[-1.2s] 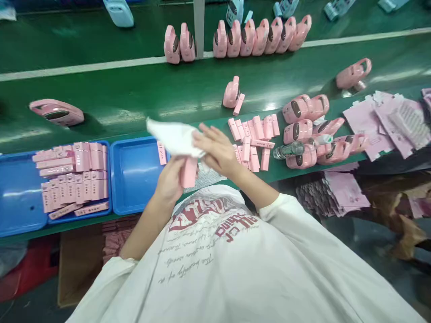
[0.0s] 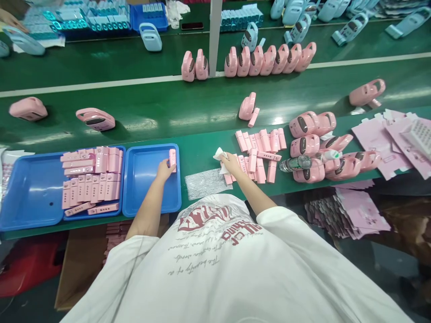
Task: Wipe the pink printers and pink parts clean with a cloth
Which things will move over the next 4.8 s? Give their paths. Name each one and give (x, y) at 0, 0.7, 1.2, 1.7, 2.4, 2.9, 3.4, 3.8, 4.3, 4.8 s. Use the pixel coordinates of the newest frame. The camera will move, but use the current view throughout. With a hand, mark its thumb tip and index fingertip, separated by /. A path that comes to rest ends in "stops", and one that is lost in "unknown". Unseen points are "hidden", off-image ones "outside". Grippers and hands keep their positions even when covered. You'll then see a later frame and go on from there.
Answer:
white cloth: (220, 157) (215, 155) (218, 165) (225, 163) (182, 178) (191, 160) (193, 177) (207, 176) (226, 144) (239, 151)
pink stick-shaped part: (172, 160) (193, 178) (194, 177) (195, 176) (209, 169) (209, 164) (205, 170) (205, 168) (224, 142) (234, 142)
pink printer with handle: (96, 119) (96, 119) (96, 119) (96, 119) (96, 119) (96, 119) (96, 119) (96, 119) (96, 119) (121, 104)
left hand: (175, 166)/(170, 160) (193, 185)/(193, 181) (200, 185)/(197, 184) (195, 181)/(196, 176) (174, 165)/(204, 173) (196, 162)/(203, 170) (196, 168)/(200, 178) (200, 164)/(204, 179) (180, 146)/(178, 141) (137, 116)/(129, 114)
right hand: (219, 156)/(219, 159) (214, 154)/(213, 156) (216, 164)/(214, 165) (230, 153)/(222, 155) (198, 181)/(185, 178) (202, 181)/(189, 170) (206, 181)/(191, 167) (206, 170)/(198, 171) (222, 141)/(226, 143) (238, 148)/(235, 144)

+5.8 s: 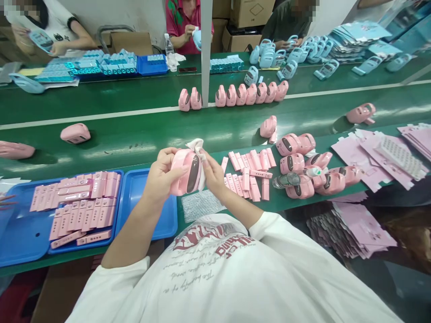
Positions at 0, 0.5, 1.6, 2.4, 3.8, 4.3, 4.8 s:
white cloth: (198, 151) (212, 176) (200, 159) hidden hidden (348, 173) (339, 171)
pink printer with handle: (185, 172) hidden (203, 197) (202, 183) (172, 193) (177, 191) (182, 189)
left hand: (188, 167)/(185, 166) (207, 201)/(195, 193) (199, 206)/(186, 173) (197, 196)/(190, 177) (167, 203)/(174, 180) (186, 214)/(173, 184) (193, 212)/(173, 184)
right hand: (205, 162)/(194, 149) (204, 202)/(196, 152) (205, 214)/(201, 163) unknown

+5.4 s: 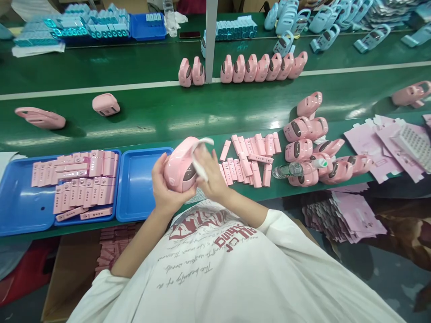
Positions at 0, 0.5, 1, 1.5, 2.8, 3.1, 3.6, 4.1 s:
white cloth: (201, 157) (207, 147) (190, 145) (164, 170) (212, 157) (199, 133) (212, 148) (217, 144)
pink stick-shaped part: (225, 150) (225, 150) (225, 150) (225, 150) (220, 143) (199, 118) (198, 114) (198, 114)
pink printer with handle: (182, 166) (195, 173) (190, 168) (186, 158) (180, 127) (178, 121) (182, 121) (182, 121)
pink printer with handle: (106, 105) (106, 105) (106, 105) (106, 105) (106, 105) (106, 105) (125, 96) (135, 91)
left hand: (198, 184)/(165, 155) (198, 192)/(175, 151) (193, 181)/(168, 145) (171, 154)/(184, 159) (184, 135)/(179, 131) (182, 127)/(177, 124) (143, 105)/(119, 103) (137, 102)/(141, 102)
right hand: (192, 187)/(187, 157) (228, 150)/(200, 138) (197, 154)/(188, 141) (181, 185)/(168, 182) (213, 151)/(215, 144) (201, 128)/(208, 121) (214, 141)/(217, 142) (217, 136)/(216, 141)

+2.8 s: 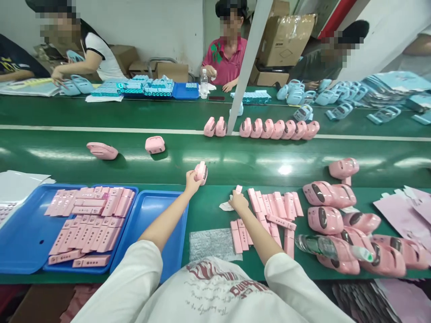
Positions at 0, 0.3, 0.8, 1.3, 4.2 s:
white cloth: (227, 205) (217, 178) (229, 197) (235, 197) (259, 295)
pink stick-shaped part: (237, 192) (218, 164) (218, 161) stops
pink printer with handle: (155, 145) (155, 145) (160, 142) (173, 149) (249, 311)
left hand: (203, 180)/(199, 176) (202, 171)/(198, 168) (171, 147)/(151, 143) (170, 152)/(172, 149) (201, 216)/(221, 223)
right hand: (229, 199)/(232, 192) (220, 174)/(226, 167) (232, 191)/(234, 190) (237, 190)/(234, 192) (234, 308)/(233, 275)

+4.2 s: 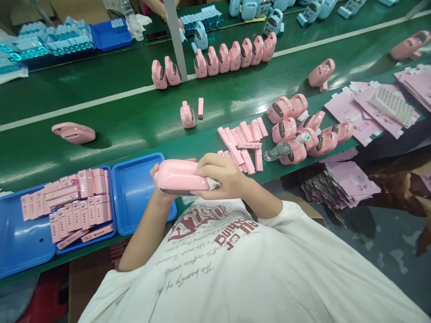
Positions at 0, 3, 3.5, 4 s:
white cloth: (212, 183) hidden hidden (313, 168)
left hand: (161, 156)/(187, 159) (252, 206)/(238, 202) (238, 200)/(230, 198) (139, 150)/(135, 148)

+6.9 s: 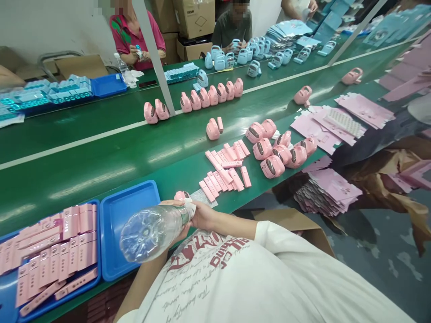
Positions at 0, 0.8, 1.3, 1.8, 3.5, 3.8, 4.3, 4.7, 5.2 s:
white cloth: (190, 209) (191, 211) (189, 209) (245, 164) (170, 189) (169, 183) (194, 179) (174, 203) (197, 170)
pink printer with handle: (181, 196) (181, 196) (181, 196) (182, 204) (182, 190) (180, 188) (188, 204) (181, 195) (174, 184)
clear plastic bottle with green label: (156, 229) (140, 213) (128, 202) (220, 182) (256, 172) stops
right hand: (185, 205)/(181, 206) (185, 195)/(177, 200) (183, 197)/(174, 199) (241, 162)/(243, 164) (175, 215)/(167, 191) (179, 212)/(171, 186) (186, 187)/(178, 182) (173, 215)/(168, 208) (196, 192)/(184, 175)

